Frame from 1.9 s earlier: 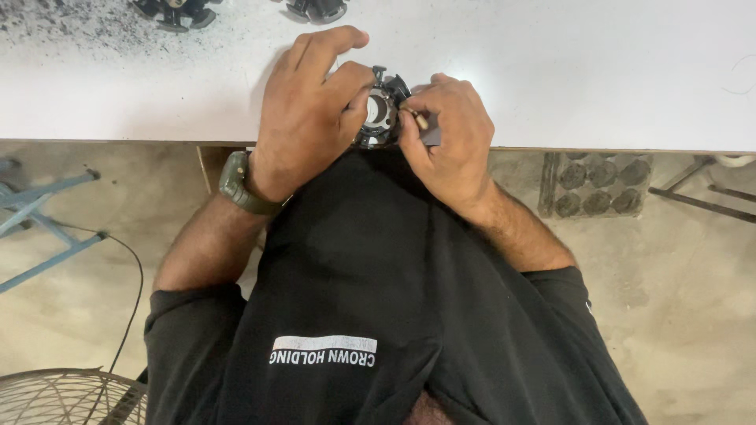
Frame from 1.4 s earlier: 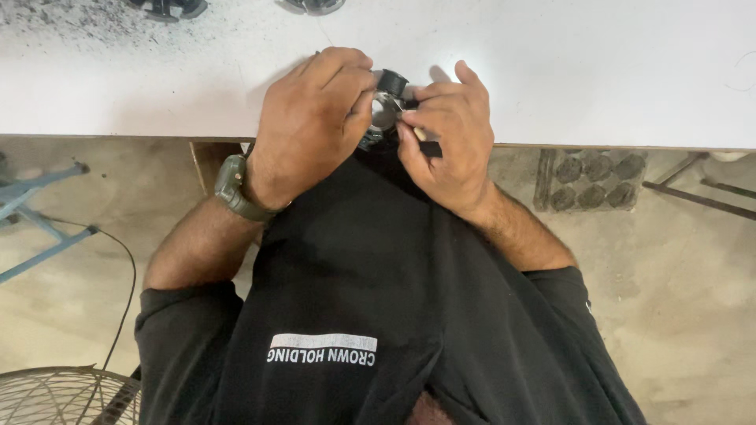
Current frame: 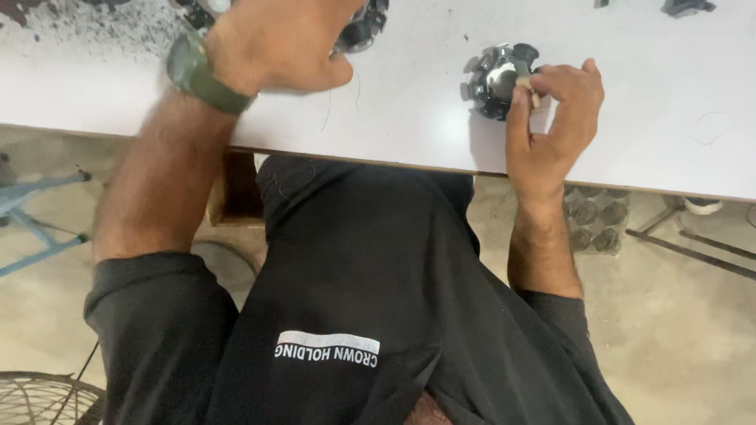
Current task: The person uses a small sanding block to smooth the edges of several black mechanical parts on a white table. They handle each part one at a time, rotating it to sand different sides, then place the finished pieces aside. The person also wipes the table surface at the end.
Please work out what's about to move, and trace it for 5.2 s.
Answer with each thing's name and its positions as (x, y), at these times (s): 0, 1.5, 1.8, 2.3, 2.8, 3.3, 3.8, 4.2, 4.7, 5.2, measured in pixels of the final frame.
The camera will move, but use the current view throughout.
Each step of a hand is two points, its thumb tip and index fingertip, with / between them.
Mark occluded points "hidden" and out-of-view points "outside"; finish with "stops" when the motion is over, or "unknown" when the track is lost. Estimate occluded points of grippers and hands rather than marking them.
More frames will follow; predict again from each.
small sanding block: (528, 90) (423, 146) (419, 148) (424, 148) (423, 146) (432, 134) (428, 134) (421, 150) (424, 146) (421, 143)
black stator with metal ring: (503, 80) (527, 71) stops
right hand: (516, 94)/(526, 86) (415, 144)/(423, 133) (412, 144)/(420, 134) (415, 144)/(425, 136) (419, 141)/(424, 134) (422, 131)/(428, 123) (417, 131)/(423, 122) (409, 143)/(418, 136) (412, 139)/(421, 133) (410, 136)/(418, 126)

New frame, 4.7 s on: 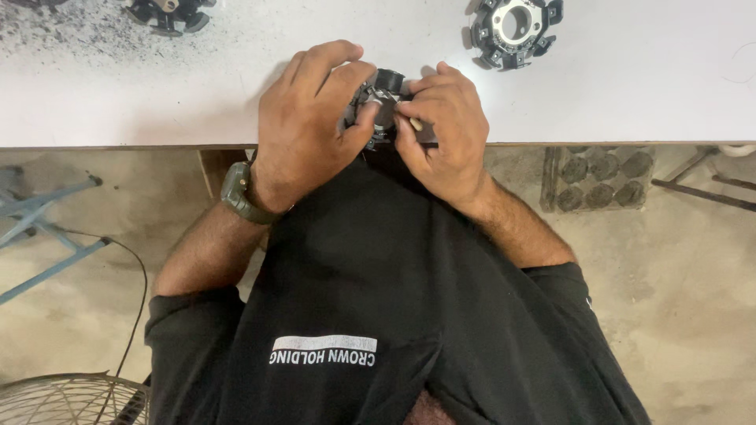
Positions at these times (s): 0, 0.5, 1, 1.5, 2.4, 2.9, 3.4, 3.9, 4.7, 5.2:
small sanding block: (412, 120) (409, 117) (405, 127) (404, 130) (508, 65) (536, 39) (444, 112) (419, 137) stops
black stator with metal ring: (378, 109) (378, 108) (379, 113) (378, 115) (480, 62) (515, 49) stops
black stator with metal ring: (169, 8) (169, 8) (169, 8) (169, 8) (172, 1) (295, 92) (392, 110) (382, 113) stops
left hand: (364, 102)/(363, 76) (357, 106)/(357, 106) (364, 100)/(364, 86) (356, 120)/(352, 113) (253, 50)/outside (318, 111)/(343, 6) (400, 137)/(384, 94) (380, 117)/(377, 106) stops
right hand: (400, 113)/(407, 106) (397, 111)/(403, 99) (390, 121)/(400, 115) (389, 122)/(397, 116) (501, 64)/(509, 59) (527, 39)/(543, 31) (435, 111)/(447, 102) (410, 132)/(416, 124) (410, 126)/(415, 117) (413, 123)/(415, 118)

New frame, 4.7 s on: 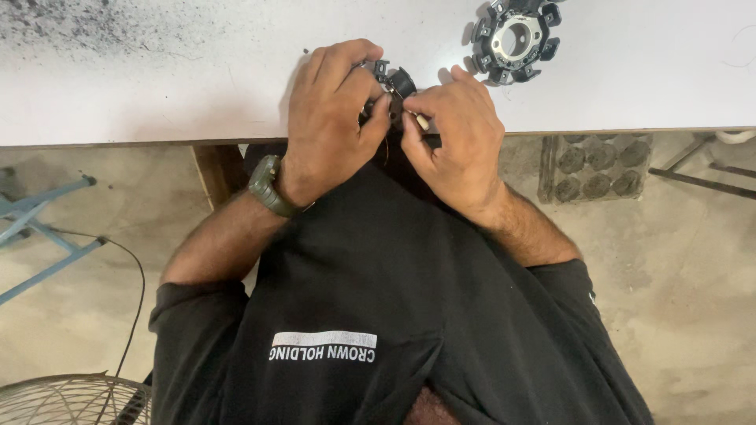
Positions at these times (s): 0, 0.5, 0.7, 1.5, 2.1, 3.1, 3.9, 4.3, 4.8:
small sanding block: (418, 119) (419, 123) (418, 117) (421, 101) (421, 101) (413, 112) (404, 133) (399, 117) (514, 31)
black stator with metal ring: (384, 96) (381, 97) (380, 96) (378, 106) (378, 107) (382, 112) (375, 115) (372, 112) (485, 31)
left hand: (384, 101)/(373, 97) (378, 102)/(373, 96) (379, 95)/(373, 91) (366, 86)/(364, 68) (364, 98)/(371, 86) (368, 108)/(369, 97) (350, 117)/(350, 107) (356, 115)/(356, 105) unknown
right hand: (407, 116)/(413, 106) (410, 113)/(412, 107) (410, 110)/(411, 104) (407, 97)/(415, 90) (405, 94)/(413, 88) (400, 105)/(409, 99) (391, 130)/(397, 123) (393, 120)/(393, 115) (504, 29)/(513, 23)

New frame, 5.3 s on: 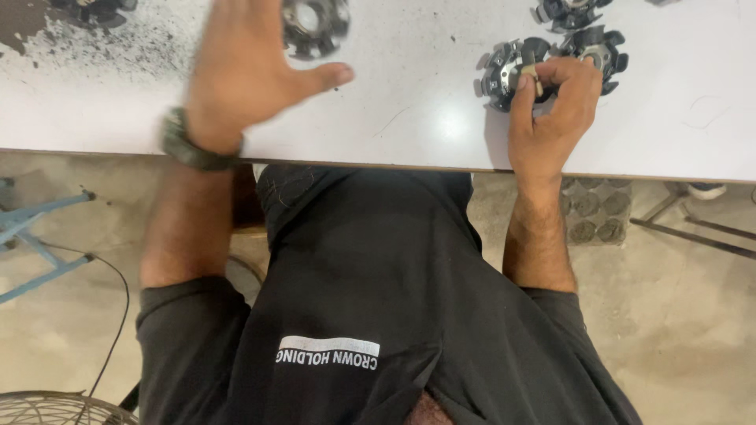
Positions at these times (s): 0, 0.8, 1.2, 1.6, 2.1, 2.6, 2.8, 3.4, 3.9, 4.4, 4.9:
small sanding block: (533, 80) (403, 132) (403, 130) (398, 131) (404, 131) (403, 133) (399, 133) (396, 133) (395, 134) (405, 139) (400, 134)
black stator with metal ring: (311, 19) (369, 115) (366, 116) (366, 114) (365, 114) (365, 116) (364, 117) (363, 120) (358, 123) (362, 118) (366, 117)
left hand: (351, 81)/outside (370, 120)/(362, 109) (363, 119)/(360, 113) (370, 121)/(365, 118) (365, 118)/(360, 113) (367, 118)/(365, 111) (362, 119)/(358, 114) (359, 110)/(357, 105) (359, 131)/(354, 128) (358, 123)/(349, 124) (363, 122)/(355, 121)
right hand: (528, 83)/(539, 75) (397, 131)/(403, 119) (393, 126)/(395, 116) (388, 128)/(391, 117) (396, 127)/(402, 120) (394, 128)/(396, 119) (391, 129)/(392, 120) (387, 127)/(390, 121) (385, 129)/(389, 121) (389, 133)/(400, 123) (389, 126)/(392, 120)

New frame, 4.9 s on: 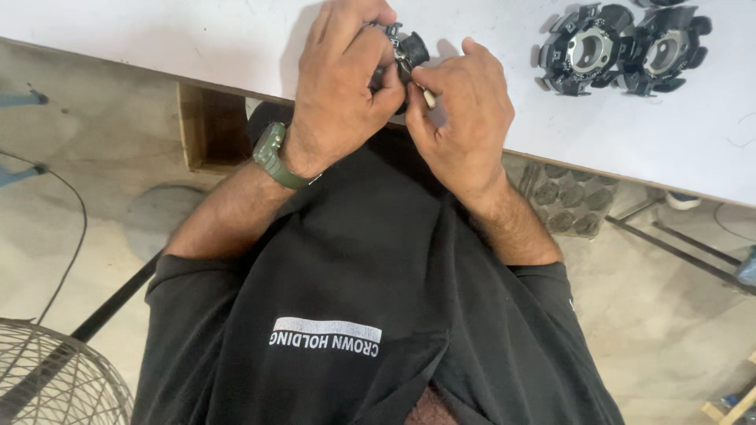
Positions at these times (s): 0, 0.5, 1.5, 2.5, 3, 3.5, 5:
small sanding block: (425, 94) (441, 82) (418, 103) (419, 98) (446, 77) (467, 100) (446, 106)
black stator with metal ring: (391, 66) (393, 67) (387, 79) (393, 84) (420, 69) (518, 5) (518, 5)
black stator with metal ring: hidden hidden hidden hidden hidden outside (411, 84)
left hand: (381, 72)/(374, 68) (380, 69)/(368, 46) (374, 57)/(379, 45) (369, 83)/(367, 77) (361, 75)/(350, 49) (312, 15)/outside (410, 97)/(410, 72)
right hand: (413, 82)/(421, 76) (430, 75)/(440, 66) (403, 92)/(413, 82) (405, 86)/(412, 79) (443, 62)/(452, 55) (460, 102)/(475, 97) (434, 102)/(450, 91)

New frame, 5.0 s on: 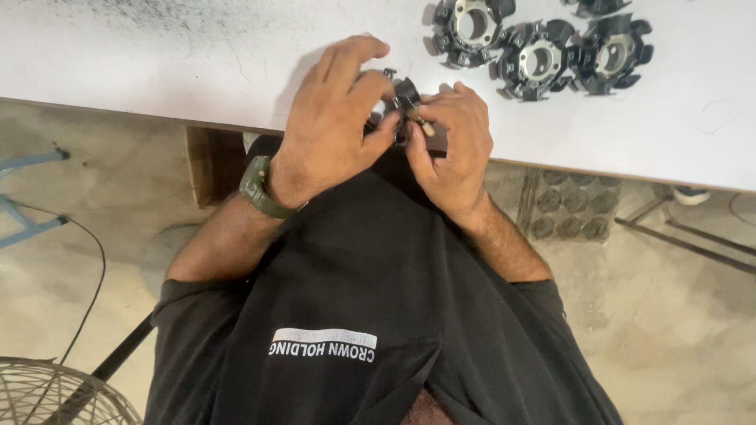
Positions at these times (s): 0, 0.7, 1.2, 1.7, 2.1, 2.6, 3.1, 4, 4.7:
small sanding block: (423, 123) (417, 127) (418, 126) (424, 123) (422, 113) (424, 111) (419, 120) (414, 126) (462, 111)
left hand: (389, 118)/(385, 95) (390, 120)/(386, 107) (386, 112)/(378, 107) (379, 101)/(368, 94) (385, 97)/(379, 76) (371, 92)/(372, 85) (374, 93)/(379, 80) (370, 106)/(369, 96) (412, 148)/(412, 69)
right hand: (412, 121)/(424, 109) (407, 122)/(415, 113) (408, 122)/(417, 113) (417, 116)/(423, 109) (413, 104)/(419, 100) (410, 107)/(419, 102) (405, 116)/(412, 106) (401, 117)/(407, 113) (464, 121)/(477, 114)

